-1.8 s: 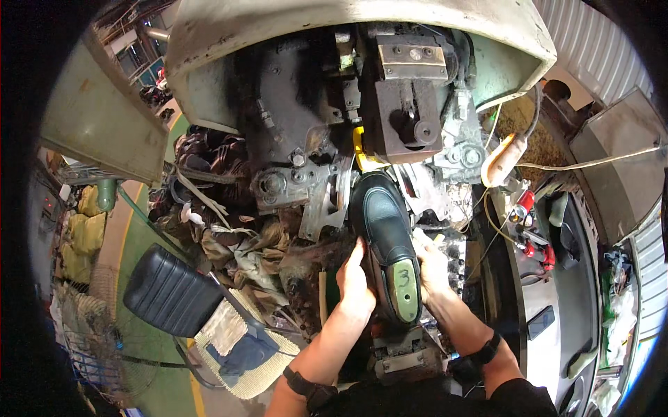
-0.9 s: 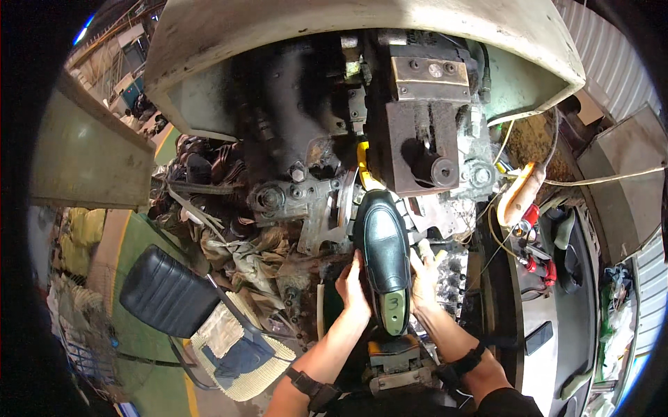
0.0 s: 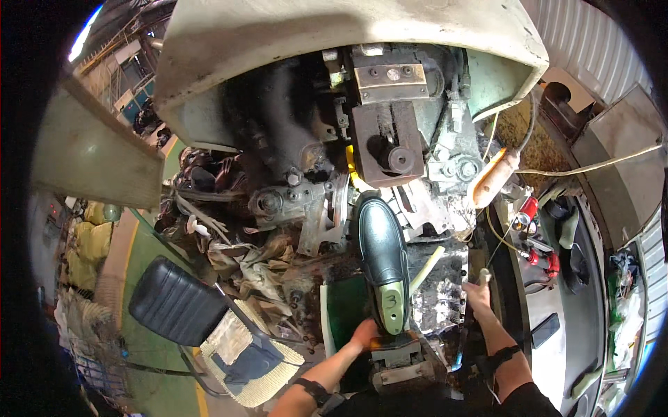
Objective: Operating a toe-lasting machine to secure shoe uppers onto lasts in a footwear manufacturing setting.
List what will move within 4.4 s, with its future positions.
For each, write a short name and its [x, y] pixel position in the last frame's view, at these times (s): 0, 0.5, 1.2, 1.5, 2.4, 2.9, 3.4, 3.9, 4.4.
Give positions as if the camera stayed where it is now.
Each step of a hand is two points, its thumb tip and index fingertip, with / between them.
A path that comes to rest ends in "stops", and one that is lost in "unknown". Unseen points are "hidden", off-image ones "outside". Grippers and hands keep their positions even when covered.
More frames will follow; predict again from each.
black loafer on green last: hidden [362, 352] [411, 370] [509, 372] hidden hidden hidden hidden hidden
black leather shoe upper: outside outside outside outside outside outside outside [563, 398] outside
green shoe last: [586, 384] [586, 384] [586, 384] [586, 384] [586, 384] [586, 384] [573, 399] [546, 388] [539, 383]
left hand: [386, 337]/[382, 318] [371, 359]/[365, 338] [334, 304]/[345, 291] [469, 298]/[475, 294] [527, 365]/[519, 362] [510, 359]/[510, 347] [519, 367]/[522, 356] [543, 388]/[534, 396] [530, 401]/[531, 370]
right hand: [462, 284]/[482, 273] [454, 274]/[470, 252] [427, 403]/[467, 364] [491, 410]/[532, 379] unknown

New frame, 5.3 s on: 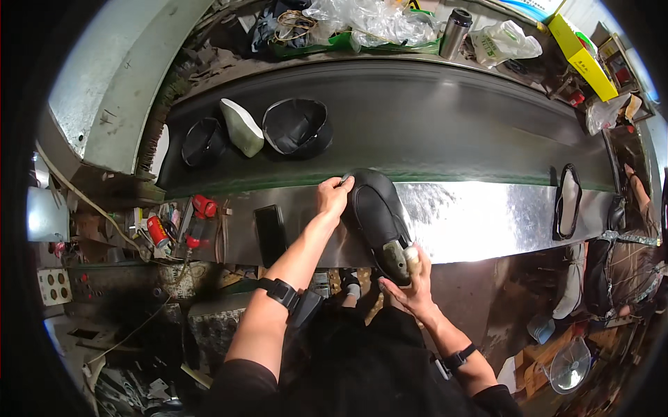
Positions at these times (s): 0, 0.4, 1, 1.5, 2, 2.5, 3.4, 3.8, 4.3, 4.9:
black leather shoe upper: [378, 217] [382, 236] [348, 275] outside outside outside outside outside outside outside
green shoe last: [395, 259] [406, 275] [397, 313] [284, 412] outside outside outside outside outside outside
left hand: [353, 178]/[351, 186] [366, 202]/[341, 199] [335, 226]/[320, 219] [187, 374]/[190, 367] [205, 413]/outside outside [204, 415]/[206, 408] [203, 413]/[207, 409] outside/[205, 413] [280, 394]/[267, 394]
right hand: [384, 279]/[409, 254] [400, 294]/[413, 270] [381, 256]/[385, 224] [234, 375]/[234, 364] [210, 412]/[202, 397] [192, 413]/[191, 412] [185, 390]/[178, 367] [186, 390]/[178, 364] [184, 389]/[182, 364] [234, 320]/[222, 290]

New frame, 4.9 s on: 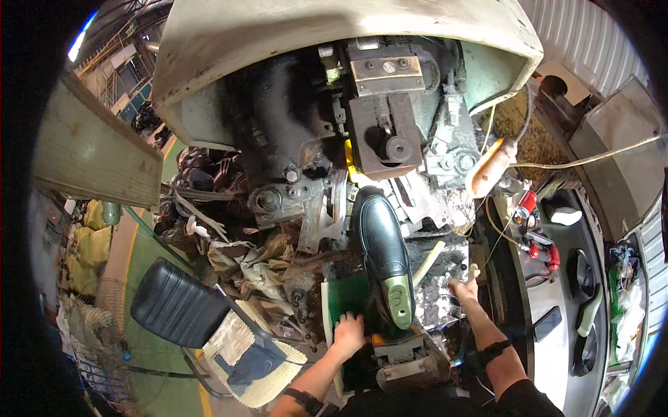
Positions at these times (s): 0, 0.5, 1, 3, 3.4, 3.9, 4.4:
black leather shoe upper: [586, 351] [586, 351] [586, 351] [555, 413] outside [568, 412] [553, 391]
green shoe last: [589, 315] [589, 315] [589, 315] [588, 331] [586, 341] [559, 390] [534, 413]
left hand: [366, 337]/[358, 320] [368, 356]/[365, 339] [360, 323]/[349, 291] [580, 356]/[579, 329] [571, 356]/[582, 333] [525, 411]/outside [565, 372]/[558, 369]
right hand: [450, 282]/[472, 266] [474, 274]/[483, 261] [396, 394]/[433, 343] outside outside outside [515, 416]/[522, 416]

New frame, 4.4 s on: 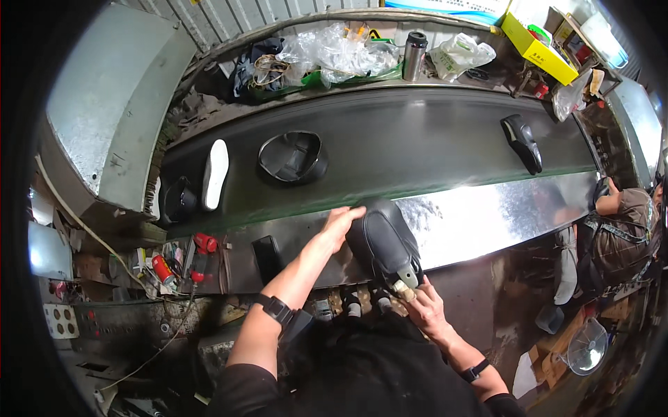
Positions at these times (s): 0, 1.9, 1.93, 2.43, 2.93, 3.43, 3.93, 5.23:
black leather shoe upper: [383, 242] [249, 411] outside outside outside outside stops
green shoe last: [407, 276] [297, 412] outside outside outside outside stops
left hand: [363, 207]/[361, 210] [197, 378]/[202, 376] [191, 389]/[199, 387] outside outside outside outside [299, 399]/[292, 394]
right hand: [401, 303]/[405, 296] [258, 374]/[249, 363] [251, 384]/[244, 375] outside/[210, 416] outside outside/[197, 405] outside/[196, 404] [235, 350]/[233, 333]

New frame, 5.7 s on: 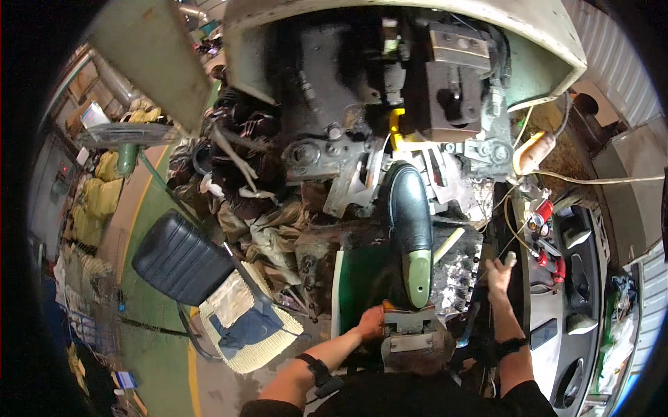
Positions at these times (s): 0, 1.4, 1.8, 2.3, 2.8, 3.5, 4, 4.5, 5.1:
black leather shoe upper: hidden [552, 392] outside [576, 411] [566, 401] outside outside stops
green shoe last: hidden [556, 389] [576, 407] [580, 407] [565, 409] outside outside stops
black leather shoe upper: [409, 214] [409, 214] [409, 214] hidden hidden hidden hidden [541, 360] outside
green shoe last: [419, 277] [419, 277] [419, 277] [419, 277] hidden hidden hidden [539, 367] outside
left hand: [386, 327]/[391, 308] [532, 307]/[531, 314] [544, 376]/[543, 387] [551, 367]/[550, 379] [549, 361]/[541, 367] [476, 257]/[473, 237] [446, 256]/[426, 230] [527, 341]/[525, 343] [532, 368]/[525, 367]
right hand: [488, 262]/[508, 254] outside/[549, 389] outside outside [544, 412]/[555, 408] outside outside [568, 389]/[578, 367] unknown

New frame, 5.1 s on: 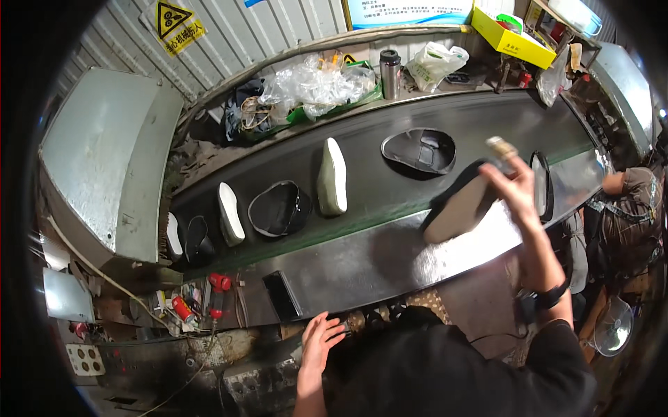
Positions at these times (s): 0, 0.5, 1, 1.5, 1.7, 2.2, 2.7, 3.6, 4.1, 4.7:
black leather shoe upper: [459, 203] [515, 132] [515, 132] [515, 132] [515, 132] [515, 132] [515, 132] [515, 132] [515, 132] hidden
green shoe last: [461, 212] [514, 129] [514, 129] [514, 129] [514, 129] [514, 129] [514, 129] [514, 129] [514, 129] hidden
black leather shoe upper: [419, 151] [424, 153] [444, 221] [449, 248] [444, 247] [434, 255] [402, 266] [394, 272] [372, 290] outside
green shoe last: [332, 177] [332, 177] [342, 173] [359, 207] [377, 243] [372, 231] [388, 256] [416, 301] [401, 327] outside
left hand: [320, 320]/[327, 314] [295, 330]/[294, 327] [359, 214]/[336, 196] [351, 238]/[356, 216] [388, 290]/[403, 284] [400, 235]/[394, 251] [358, 216]/[380, 232] [384, 238]/[363, 237] [351, 259]/[342, 260] outside
right hand: [485, 169]/[491, 146] [454, 154]/[481, 155] [493, 238]/[485, 232] [489, 270]/[471, 264] [484, 269]/[469, 261] [485, 281]/[477, 284] [437, 311]/[446, 308] [413, 319]/[425, 289] [408, 311]/[416, 274] outside

